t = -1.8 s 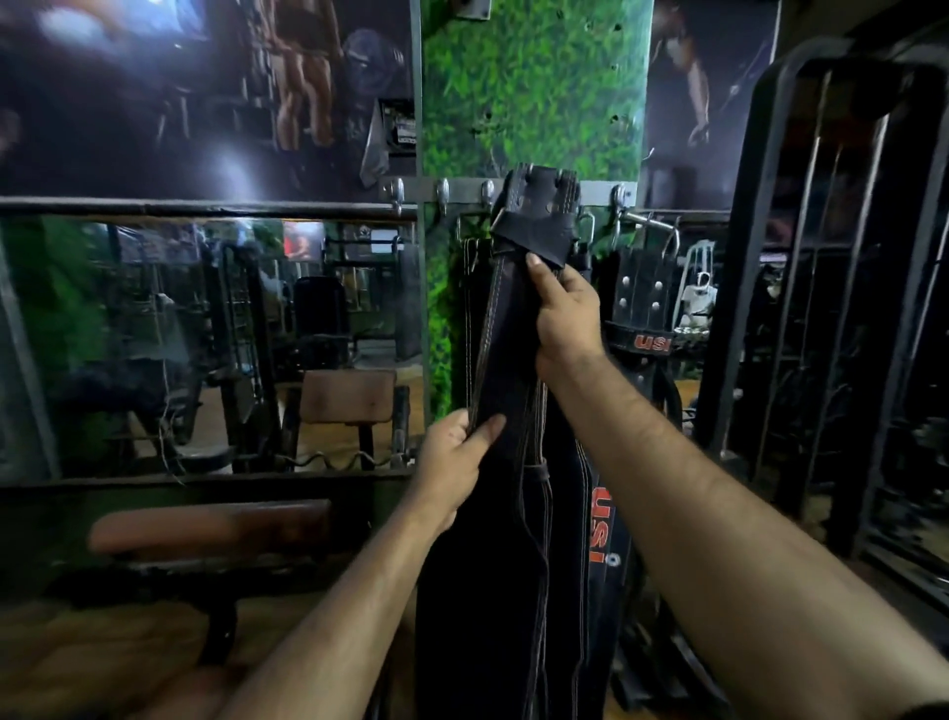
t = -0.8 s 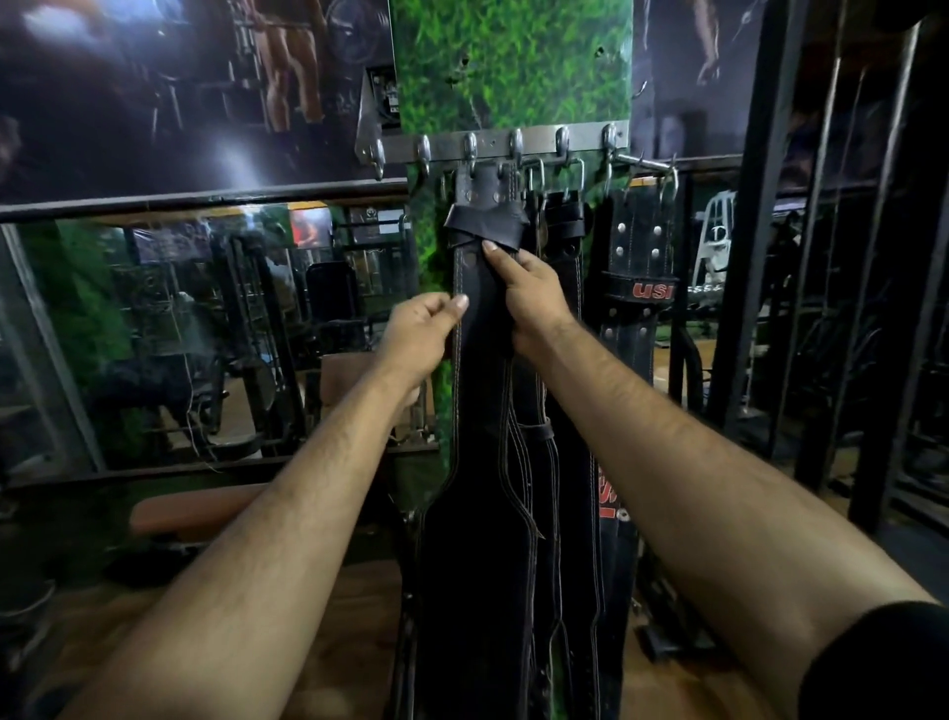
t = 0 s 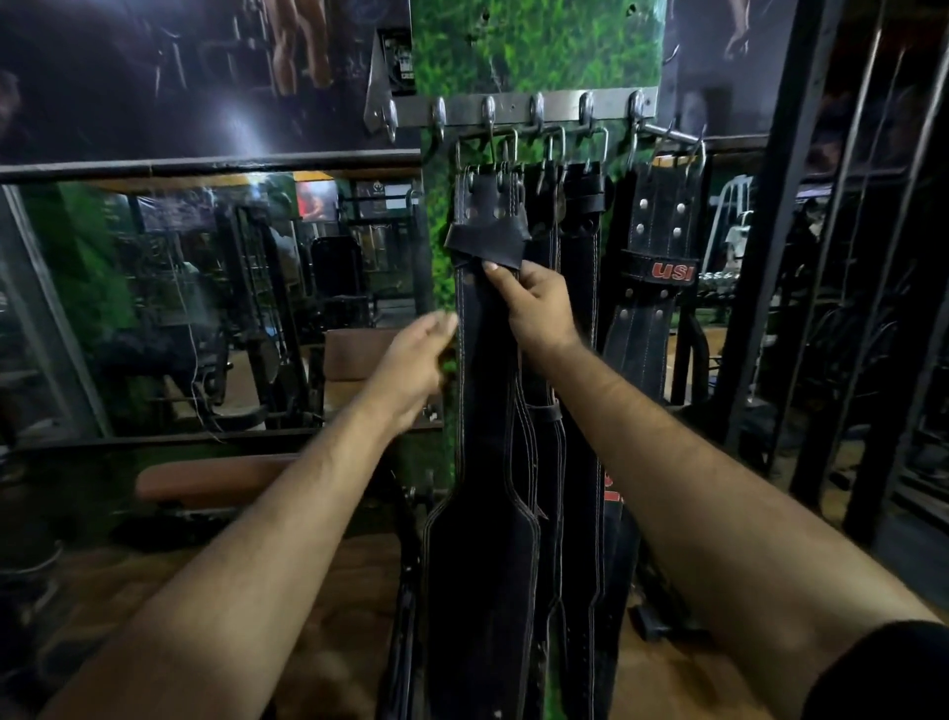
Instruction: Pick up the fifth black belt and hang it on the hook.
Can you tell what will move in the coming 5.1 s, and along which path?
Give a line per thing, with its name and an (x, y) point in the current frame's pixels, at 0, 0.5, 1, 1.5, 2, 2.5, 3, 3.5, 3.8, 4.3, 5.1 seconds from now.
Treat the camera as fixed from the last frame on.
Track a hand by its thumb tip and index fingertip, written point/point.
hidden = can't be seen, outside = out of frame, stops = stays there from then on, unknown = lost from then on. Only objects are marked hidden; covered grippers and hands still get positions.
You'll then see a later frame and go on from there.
black leather weightlifting belt with crossed loops: (483, 520) (458, 575) (467, 547) (475, 558) (465, 582) (457, 579) (480, 571) (470, 540) (449, 498) (467, 477) (470, 491)
left hand: (460, 319)/(469, 321) (443, 304)/(448, 317) (404, 283)/(415, 301) (425, 324)/(427, 336) (444, 329)/(453, 343) (419, 305)/(418, 292) (410, 254)/(433, 269) (406, 215)/(423, 251) (421, 140)/(410, 186) (419, 125)/(419, 160) (453, 262)/(440, 291)
right hand: (488, 270)/(480, 274) (439, 437)/(436, 433) (427, 392)/(456, 409) (456, 542)/(467, 529) (492, 352)/(490, 345) (451, 321)/(458, 324) (433, 299)/(448, 297) (425, 250)/(441, 252) (447, 162)/(468, 198) (443, 134)/(451, 177) (449, 293)/(481, 314)

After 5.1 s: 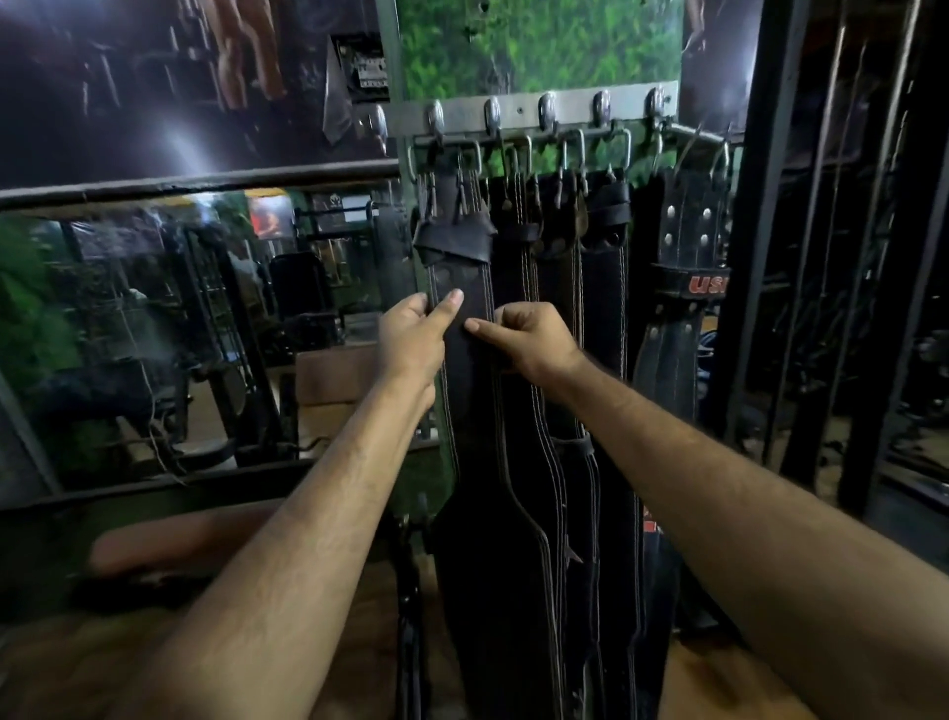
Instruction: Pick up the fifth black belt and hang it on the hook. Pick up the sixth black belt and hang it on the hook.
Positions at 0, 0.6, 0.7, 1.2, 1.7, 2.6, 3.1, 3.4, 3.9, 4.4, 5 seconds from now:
black leather weightlifting belt with crossed loops: (489, 534) (478, 524) (483, 528) (485, 568) (495, 673) (524, 594) stops
left hand: (467, 288)/(448, 320) (473, 508)/(457, 512) (473, 525)/(463, 512) (485, 677)/(475, 653) outside outside outside outside outside outside outside
right hand: (464, 323)/(503, 345) (480, 520)/(487, 512) (491, 536)/(497, 521) (504, 663)/(507, 645) outside outside outside outside outside outside (713, 693)/outside

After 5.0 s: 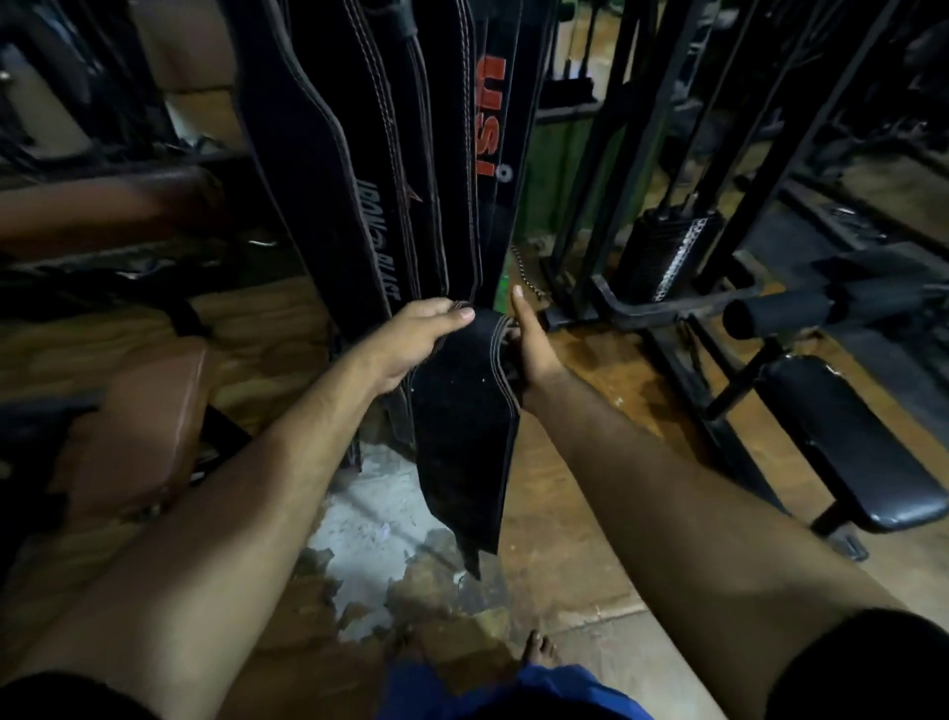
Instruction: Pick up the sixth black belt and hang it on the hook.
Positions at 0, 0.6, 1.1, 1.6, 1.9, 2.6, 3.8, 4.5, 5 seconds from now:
black leather weightlifting belt with two loops: (467, 416) (409, 433) (412, 397) (405, 281) (349, 241) (310, 266) (267, 274) (288, 304) (249, 290)
left hand: (470, 320)/(481, 327) (403, 318)/(399, 315) (353, 198)/(356, 209) outside outside (298, 176)/(304, 175) outside outside outside
right hand: (509, 292)/(466, 327) (418, 238)/(421, 241) (357, 115)/(352, 117) outside outside outside outside (243, 257)/(265, 253) (151, 179)/(147, 169)

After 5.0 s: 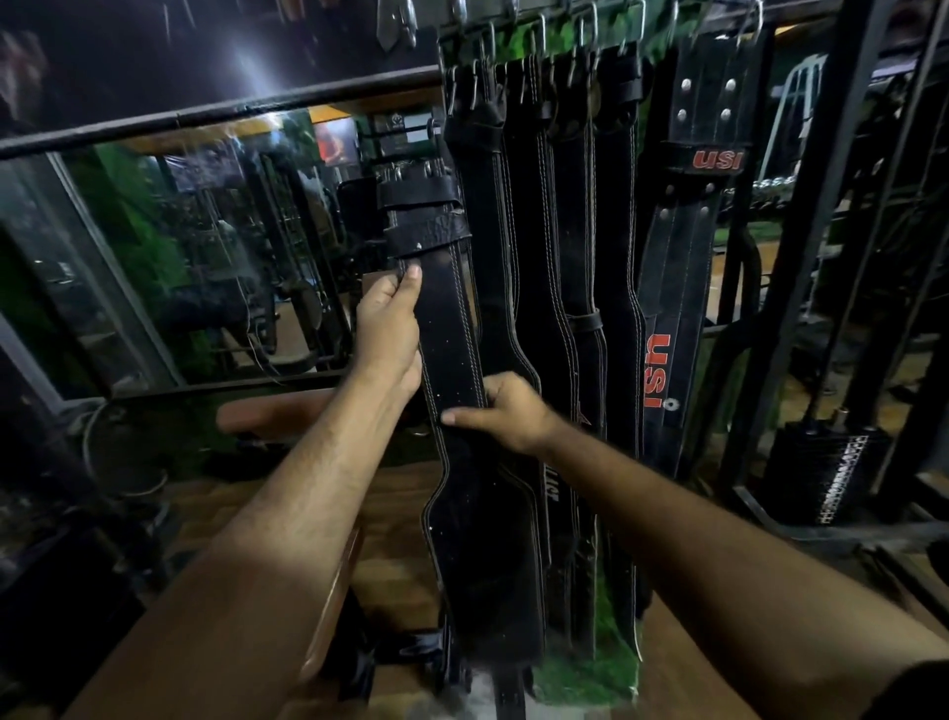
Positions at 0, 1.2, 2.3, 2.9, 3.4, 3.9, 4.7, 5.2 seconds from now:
black leather weightlifting belt with two loops: (479, 497) (485, 497) (467, 450) (458, 397) (450, 375) (447, 370) (448, 383) (462, 402)
left hand: (420, 273)/(432, 283) (439, 241)/(449, 239) (389, 139)/(408, 166) (380, 75)/(396, 88) (390, 48)/(401, 58) (386, 91)/(406, 98) (458, 334)/(446, 354) (466, 449)/(447, 431)
right hand: (446, 424)/(448, 420) (472, 301)/(476, 292) (445, 175)/(450, 149) (434, 110)/(437, 101) (424, 72)/(437, 71) (418, 108)/(439, 83) (465, 355)/(477, 361) (487, 445)/(505, 447)

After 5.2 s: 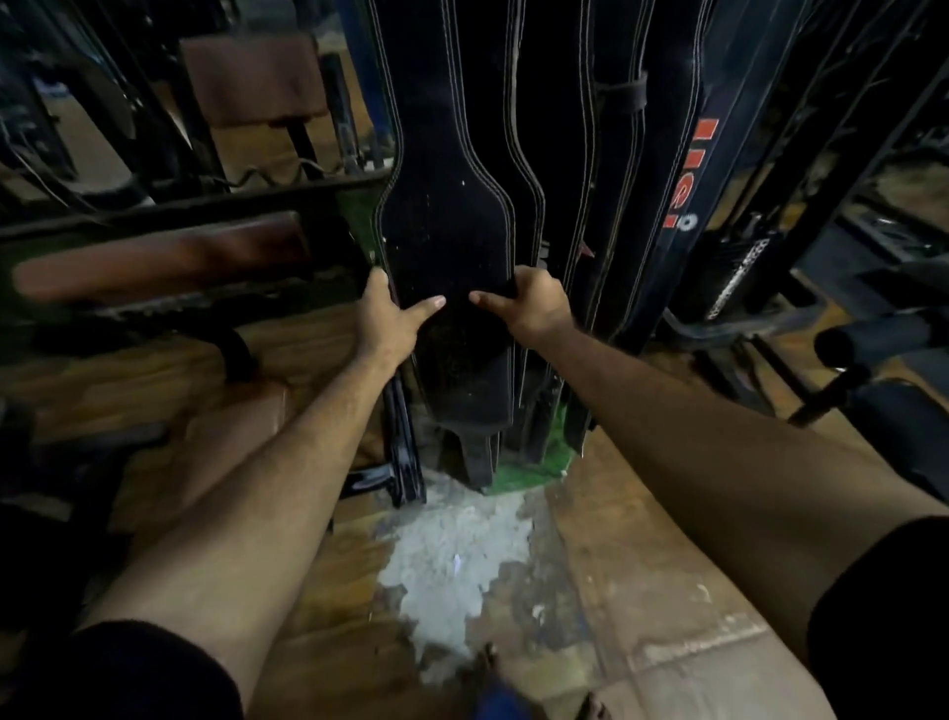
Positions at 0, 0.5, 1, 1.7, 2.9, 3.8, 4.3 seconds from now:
black leather weightlifting belt with crossed loops: (512, 193) (512, 193) (512, 193) (512, 193) (502, 177) (577, 222) (581, 233)
black leather weightlifting belt with two loops: (448, 238) (445, 231) (445, 227) (445, 227) (417, 182) (409, 164) (456, 174)
left hand: (441, 302)/(410, 279) (430, 302)/(387, 286) (483, 337)/(481, 346) outside outside outside outside
right hand: (470, 294)/(491, 294) (493, 319)/(511, 316) (523, 349)/(527, 356) outside outside outside outside

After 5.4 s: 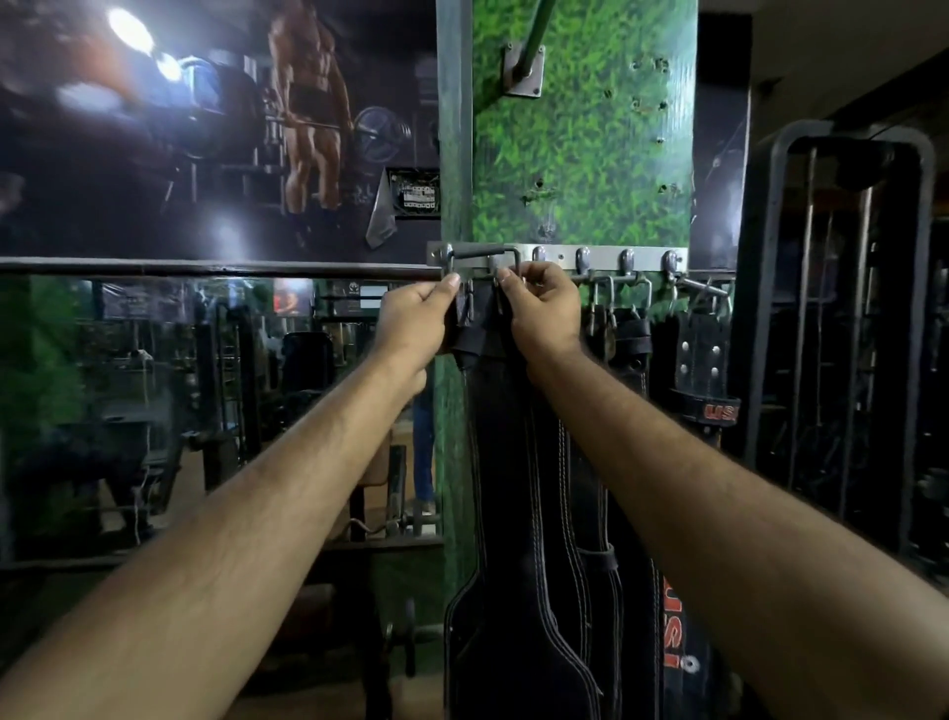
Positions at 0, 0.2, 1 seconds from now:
black leather weightlifting belt with crossed loops: (516, 638) (473, 646) (426, 633)
left hand: (454, 276)/(466, 295) (429, 276)/(432, 294) (443, 454)/(435, 462)
right hand: (502, 271)/(510, 279) (467, 267)/(485, 272) (448, 457)/(456, 454)

